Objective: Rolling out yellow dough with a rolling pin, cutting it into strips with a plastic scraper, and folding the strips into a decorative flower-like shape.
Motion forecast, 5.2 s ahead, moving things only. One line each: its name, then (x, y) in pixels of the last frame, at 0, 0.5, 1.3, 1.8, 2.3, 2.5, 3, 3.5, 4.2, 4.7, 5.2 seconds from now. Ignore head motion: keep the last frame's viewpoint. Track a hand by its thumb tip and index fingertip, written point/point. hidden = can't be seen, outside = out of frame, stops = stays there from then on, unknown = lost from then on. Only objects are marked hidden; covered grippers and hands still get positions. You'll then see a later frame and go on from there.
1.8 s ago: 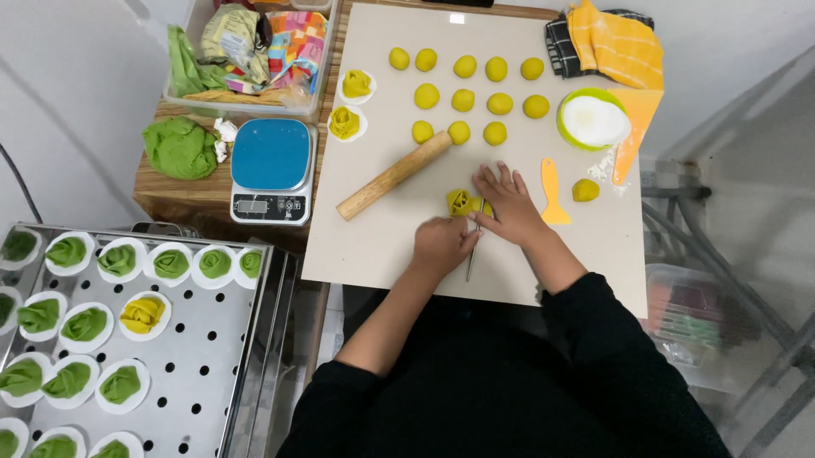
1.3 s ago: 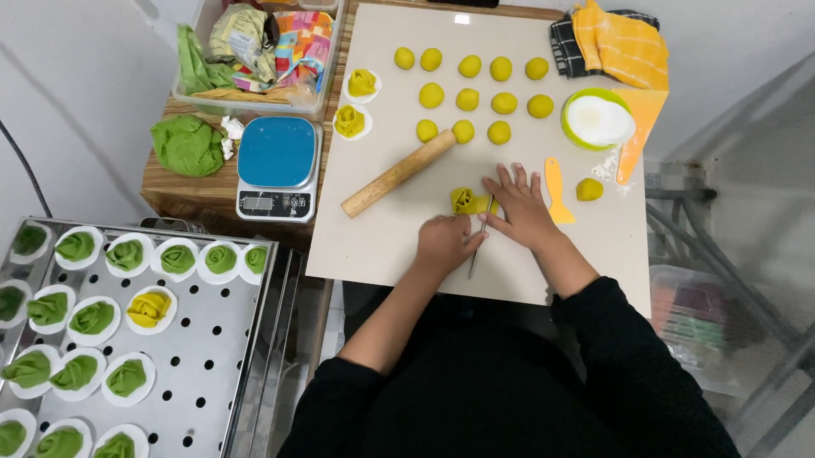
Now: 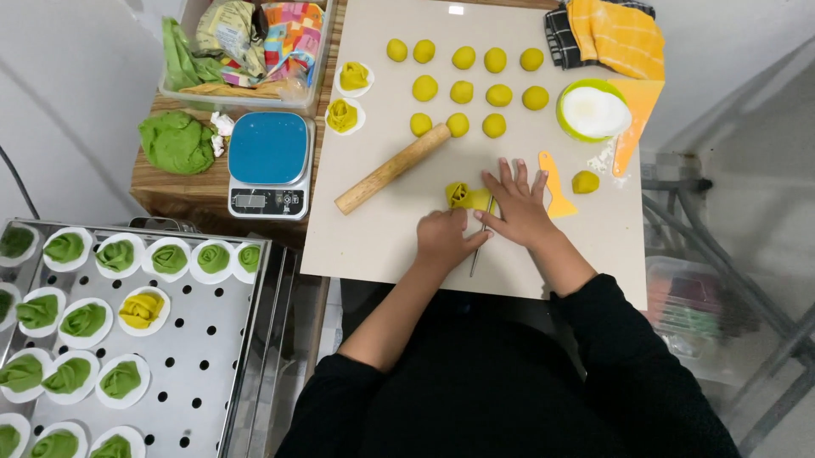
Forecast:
thin metal rod: (481, 234) (486, 235) (493, 239) (503, 218) (509, 204) (508, 204) (479, 205) (476, 211) (481, 215) (483, 219) (486, 224)
left hand: (488, 229)/(459, 232) (489, 234)/(459, 231) (498, 255)/(473, 246) (466, 231)/(465, 242) (479, 236)/(471, 239) (481, 237)/(472, 240) (491, 243)/(472, 238) (477, 233)/(469, 238) (479, 235)/(470, 237) stops
right hand: (473, 213)/(485, 176) (481, 215)/(490, 178) (496, 221)/(505, 183) (479, 216)/(491, 177) (514, 208)/(517, 206) (513, 206)/(520, 207) (484, 202)/(487, 208) (461, 215)/(465, 169) (474, 214)/(485, 172) (465, 213)/(473, 160) (473, 217)/(485, 164)

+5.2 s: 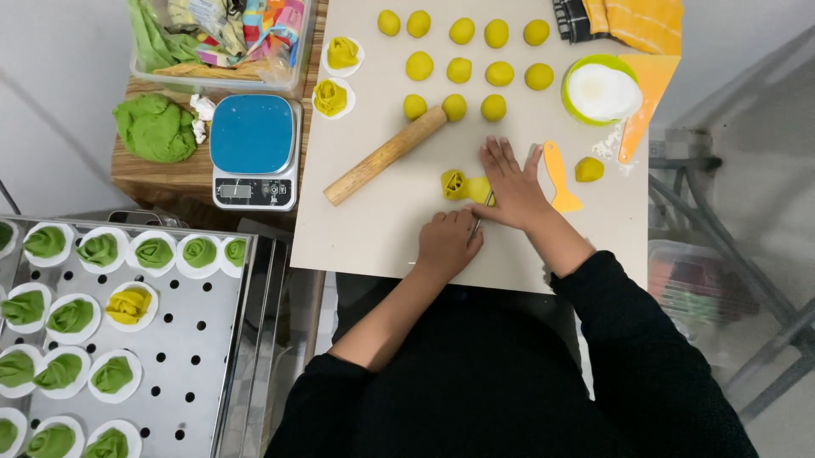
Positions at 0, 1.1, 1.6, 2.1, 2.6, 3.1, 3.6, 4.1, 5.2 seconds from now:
thin metal rod: (481, 216) (463, 202) (473, 203) (475, 204) (475, 204) (478, 205) (486, 208) (506, 209) (511, 201)
left hand: (480, 228)/(465, 232) (455, 217)/(448, 228) (461, 222)/(451, 229) (461, 222)/(452, 228) (458, 224)/(451, 229) (456, 225)/(454, 232) (459, 228)/(459, 232) (479, 232)/(481, 230) (435, 168)/(438, 164)
right hand: (468, 208)/(482, 150) (451, 197)/(468, 143) (465, 203)/(476, 159) (477, 212)/(487, 170) (474, 215)/(481, 171) (484, 223)/(491, 184) (494, 230)/(502, 193) (518, 207)/(520, 187) (481, 164)/(482, 168)

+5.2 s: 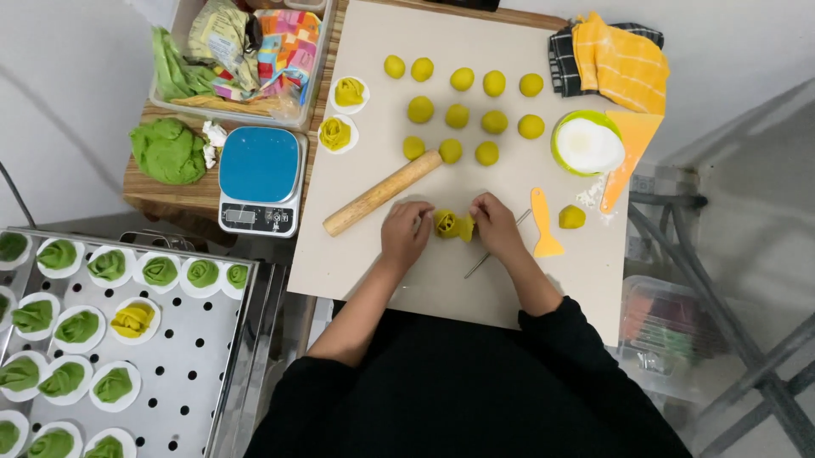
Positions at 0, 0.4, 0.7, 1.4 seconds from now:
left hand: (428, 212)/(431, 209) (443, 201)/(452, 196) (442, 206)/(454, 201) (443, 204)/(454, 203)
right hand: (472, 207)/(472, 210) (459, 200)/(457, 201) (458, 217)/(457, 200) (450, 235)/(460, 199)

